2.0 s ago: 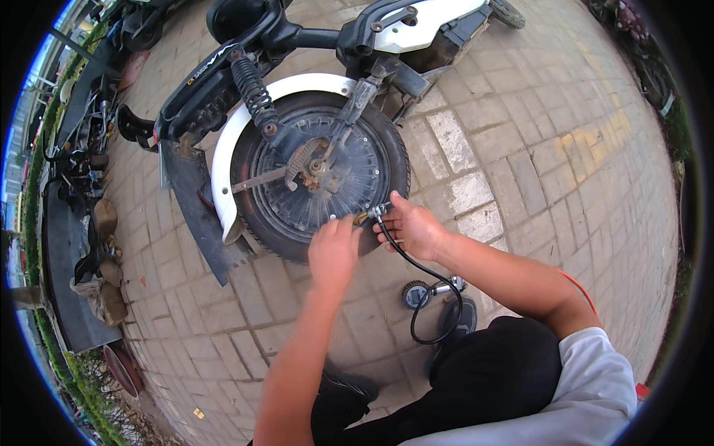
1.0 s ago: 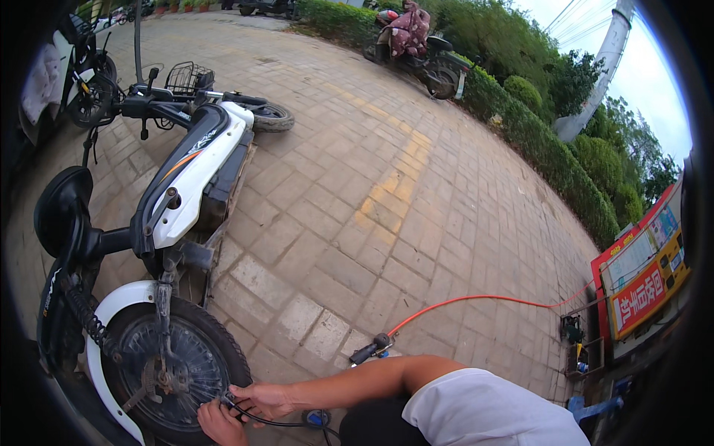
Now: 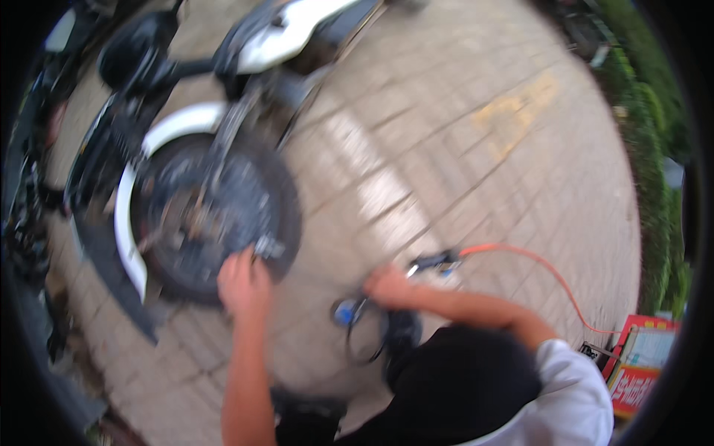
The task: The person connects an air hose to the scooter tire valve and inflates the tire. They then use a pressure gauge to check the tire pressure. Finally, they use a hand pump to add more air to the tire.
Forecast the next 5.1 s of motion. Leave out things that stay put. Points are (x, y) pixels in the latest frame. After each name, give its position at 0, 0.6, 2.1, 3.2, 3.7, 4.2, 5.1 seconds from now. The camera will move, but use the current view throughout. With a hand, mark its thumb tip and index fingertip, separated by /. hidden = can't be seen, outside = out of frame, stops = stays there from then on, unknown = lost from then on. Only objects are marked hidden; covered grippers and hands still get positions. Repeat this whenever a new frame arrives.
tire inflator with digital gauge and hose: (347, 312) (334, 276) (336, 287) stops
left hand: (257, 263)/(250, 250) (254, 261)/(249, 250) (344, 294)/(318, 266) (266, 280)/(260, 271) (267, 281)/(262, 273) stops
right hand: (379, 299)/(373, 290) (355, 305)/(354, 308) (346, 316)/(350, 321) stops

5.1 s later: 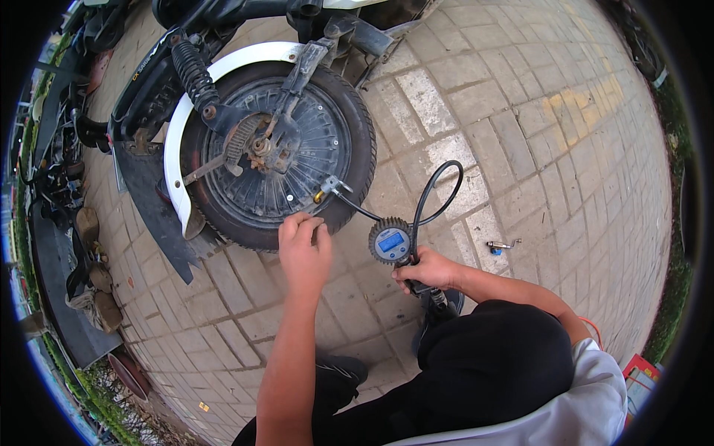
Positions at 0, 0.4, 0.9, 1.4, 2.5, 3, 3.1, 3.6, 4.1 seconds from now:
left hand: (323, 229)/(320, 222) (323, 229)/(320, 221) (325, 227)/(322, 221) (326, 221)/(318, 211) (356, 199)/(333, 179) (357, 201)/(333, 186) (357, 200)/(334, 189) (353, 190)/(331, 188) (344, 172)/(327, 177)
right hand: (393, 275)/(398, 280) (392, 275)/(396, 280) (396, 274)/(401, 276) (398, 273)/(401, 276) (395, 274)/(397, 276) (393, 270)/(389, 278) (393, 269)/(389, 277) (390, 275)/(387, 281) (406, 267)/(405, 274)

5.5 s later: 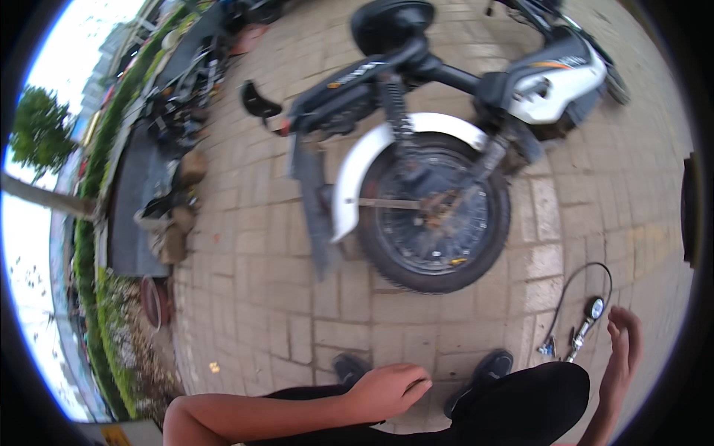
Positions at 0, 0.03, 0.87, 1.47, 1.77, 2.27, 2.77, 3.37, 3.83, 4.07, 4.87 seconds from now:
left hand: (442, 384)/(440, 377) (418, 392)/(414, 386) outside unknown
right hand: (603, 340)/(603, 325) (603, 348)/(601, 324) outside (146, 384)/(148, 372) outside/(176, 445) unknown

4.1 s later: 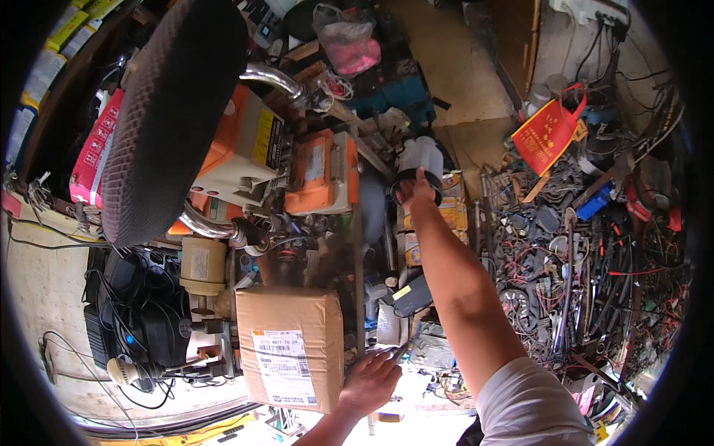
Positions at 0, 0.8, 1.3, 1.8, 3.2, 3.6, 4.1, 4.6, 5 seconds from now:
pump sprayer bottle with black and green top: (419, 167) (499, 181) outside outside hidden hidden hidden outside outside
left hand: (395, 377)/(394, 374) (389, 367)/(384, 360) outside outside unknown
right hand: (421, 167)/(410, 178) (508, 193)/(506, 212) unknown

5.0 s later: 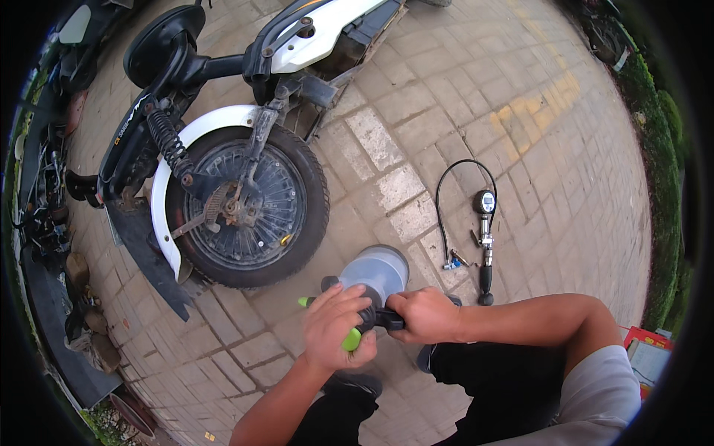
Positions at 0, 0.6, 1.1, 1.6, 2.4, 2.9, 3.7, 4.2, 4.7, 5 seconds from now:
tire inflator with digital gauge and hose: (484, 203) (484, 203) (484, 203) (484, 203) (538, 257) (541, 318) stops
pump sprayer bottle with black and green top: (369, 288) (377, 298) (393, 291) (396, 289) (394, 287) (392, 290) (390, 288) (374, 256) (367, 261) (371, 282)
left hand: (370, 329)/(358, 319) (360, 327)/(350, 319) (392, 321)/(383, 312) (349, 288)/(349, 286) (334, 298)/(341, 301) (333, 298)/(340, 298) (318, 283)/(332, 288) (362, 281)/(377, 286) (348, 288)/(356, 295) (301, 244)/(316, 245)
right hand: (394, 331)/(397, 312) (398, 319)/(404, 304) (406, 314)/(410, 300) (468, 271)/(466, 246) (521, 292)/(526, 291) (442, 321)/(430, 295) (396, 262)/(405, 281) (375, 213)/(392, 244) (378, 206)/(388, 238) (395, 242)/(400, 269)

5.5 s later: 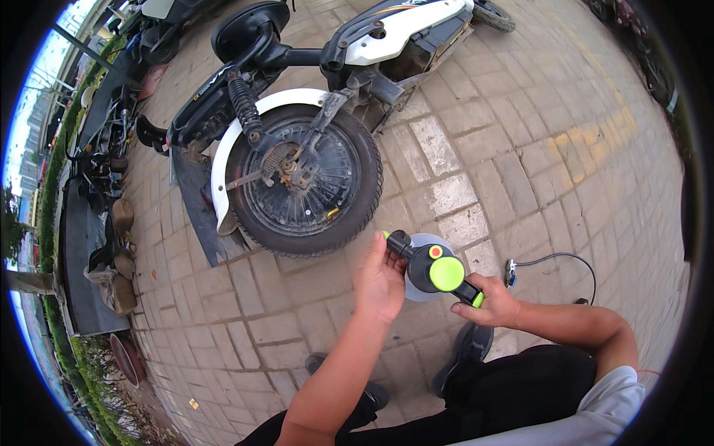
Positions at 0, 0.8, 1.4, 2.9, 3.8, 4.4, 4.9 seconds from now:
pump sprayer bottle with black and green top: (426, 265) (423, 272) (418, 271) (404, 270) stops
left hand: (377, 234)/(387, 235) (399, 238)/(409, 241) (402, 235)/(411, 236) unknown
right hand: (452, 317)/(459, 294) (417, 306)/(426, 302) (422, 296)/(425, 293) (420, 293)/(416, 290) (434, 308)/(433, 305) (425, 303)/(422, 299) (429, 306)/(425, 303)

